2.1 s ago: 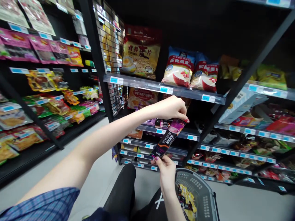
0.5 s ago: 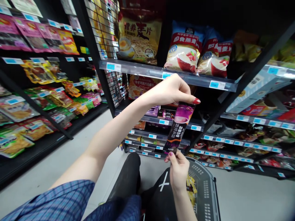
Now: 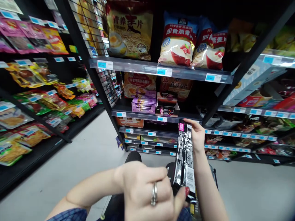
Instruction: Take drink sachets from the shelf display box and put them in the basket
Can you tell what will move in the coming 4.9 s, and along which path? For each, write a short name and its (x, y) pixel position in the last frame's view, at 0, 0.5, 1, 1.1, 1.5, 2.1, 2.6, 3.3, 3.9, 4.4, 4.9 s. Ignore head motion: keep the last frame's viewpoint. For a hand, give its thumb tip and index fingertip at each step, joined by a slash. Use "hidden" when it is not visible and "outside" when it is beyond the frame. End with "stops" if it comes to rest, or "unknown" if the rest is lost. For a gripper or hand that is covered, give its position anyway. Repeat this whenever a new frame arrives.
black and purple drink sachet: (185, 156) (179, 149) (175, 150) (175, 150) (177, 153) (187, 155) (178, 150) (169, 148) (172, 150) (181, 157) (174, 150)
right hand: (185, 124)/(184, 120) (189, 122)/(183, 117) (179, 128)/(174, 125) (179, 130)/(174, 127) (182, 131)/(178, 129) (189, 127)/(189, 127) (189, 126)/(180, 122) (169, 129)/(168, 132) (178, 127)/(171, 126) (197, 130)/(185, 133) (179, 122)/(171, 121)

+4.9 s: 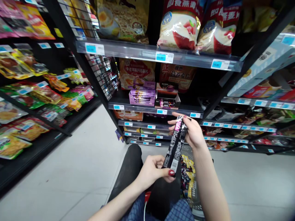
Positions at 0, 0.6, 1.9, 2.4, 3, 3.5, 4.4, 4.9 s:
black and purple drink sachet: (176, 145) (167, 148) (171, 155) (166, 139) (174, 133) (175, 141) (171, 161) (175, 147)
left hand: (176, 171)/(170, 170) (173, 161)/(168, 170) (157, 139)/(163, 129) (169, 114)/(175, 109) (171, 109)/(175, 101) (154, 144)/(154, 136) (176, 195)/(173, 191) (156, 156)/(155, 155)
right hand: (181, 115)/(172, 114) (165, 125)/(158, 128) unknown

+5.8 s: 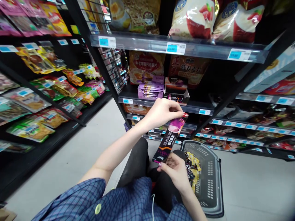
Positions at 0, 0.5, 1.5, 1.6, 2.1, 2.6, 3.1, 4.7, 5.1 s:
black and purple drink sachet: (169, 139) (171, 132) (176, 143) (175, 145) (174, 139) (177, 150) (180, 164) (175, 143) (183, 145)
left hand: (184, 113)/(183, 116) (164, 108)/(162, 109) (147, 139)/(150, 130) (144, 137)/(149, 130) (153, 133)/(151, 126) (148, 144)/(145, 141) (140, 156)/(140, 158) (155, 135)/(151, 139) (161, 139)/(158, 144)
right hand: (159, 163)/(163, 163) (182, 151)/(182, 153) (209, 159)/(208, 155) (206, 160)/(207, 156) (195, 148)/(196, 146) (206, 159)/(208, 159) (213, 173)/(219, 177) (196, 146)/(198, 153) (203, 150)/(204, 151)

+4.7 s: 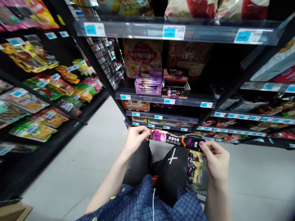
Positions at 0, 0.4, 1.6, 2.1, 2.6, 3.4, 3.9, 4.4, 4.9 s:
black and purple drink sachet: (176, 139) (184, 141) hidden hidden hidden hidden hidden hidden hidden
black and purple drink sachet: hidden hidden hidden hidden (173, 79) (164, 138) (163, 129) (169, 125) (168, 127)
left hand: (154, 132)/(150, 137) (161, 135)/(159, 141) (156, 155)/(158, 151) (145, 157)/(147, 153) unknown
right hand: (198, 142)/(201, 148) (205, 145)/(206, 146) (198, 125)/(197, 124) (169, 93)/(170, 91) (174, 79)/(175, 77) (186, 145)/(178, 142) (158, 149)/(160, 152) (162, 147)/(164, 153) (164, 147)/(164, 151)

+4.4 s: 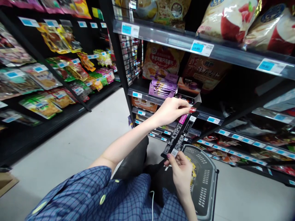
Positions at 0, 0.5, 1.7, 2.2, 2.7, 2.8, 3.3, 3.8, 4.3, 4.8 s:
black and purple drink sachet: (180, 133) (180, 135) (181, 129) (171, 130) (169, 133) (171, 133) (173, 131) (177, 135) (178, 128) (179, 129)
left hand: (196, 109)/(187, 116) (192, 108)/(187, 115) (186, 100)/(183, 105) (171, 96)/(183, 103) (173, 102)/(184, 102) (173, 101)/(184, 101) (177, 103)/(189, 104) (177, 110)/(192, 108) (190, 118)/(189, 109) (190, 119)/(189, 113)
right hand: (168, 153)/(168, 159) (170, 153)/(169, 158) (176, 159)/(178, 157) (170, 166)/(163, 165) (165, 164)/(163, 162) (168, 162)/(172, 158) (170, 156)/(168, 156) (177, 157)/(175, 166) (172, 158)/(165, 152) (174, 155)/(166, 153)

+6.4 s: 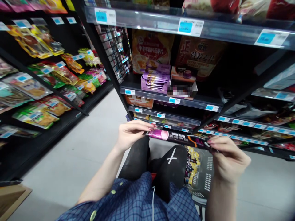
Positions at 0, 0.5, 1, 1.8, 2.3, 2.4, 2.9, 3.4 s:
black and purple drink sachet: (177, 137) (180, 154) (181, 156) (180, 138) (179, 138) (181, 138) (188, 139) (186, 150)
left hand: (150, 132)/(150, 130) (142, 142)/(144, 141) (143, 142)/(144, 142) (155, 135)/(152, 129) (155, 132)/(150, 123) (155, 131)/(153, 126) (164, 143)/(164, 143) (182, 179)/(177, 186)
right hand: (209, 146)/(213, 146) (214, 165)/(219, 168) (216, 165)/(222, 170) (208, 145)/(212, 142) (205, 144)/(212, 134) (207, 145)/(210, 137) (213, 137)/(214, 136) (187, 120)/(189, 126)

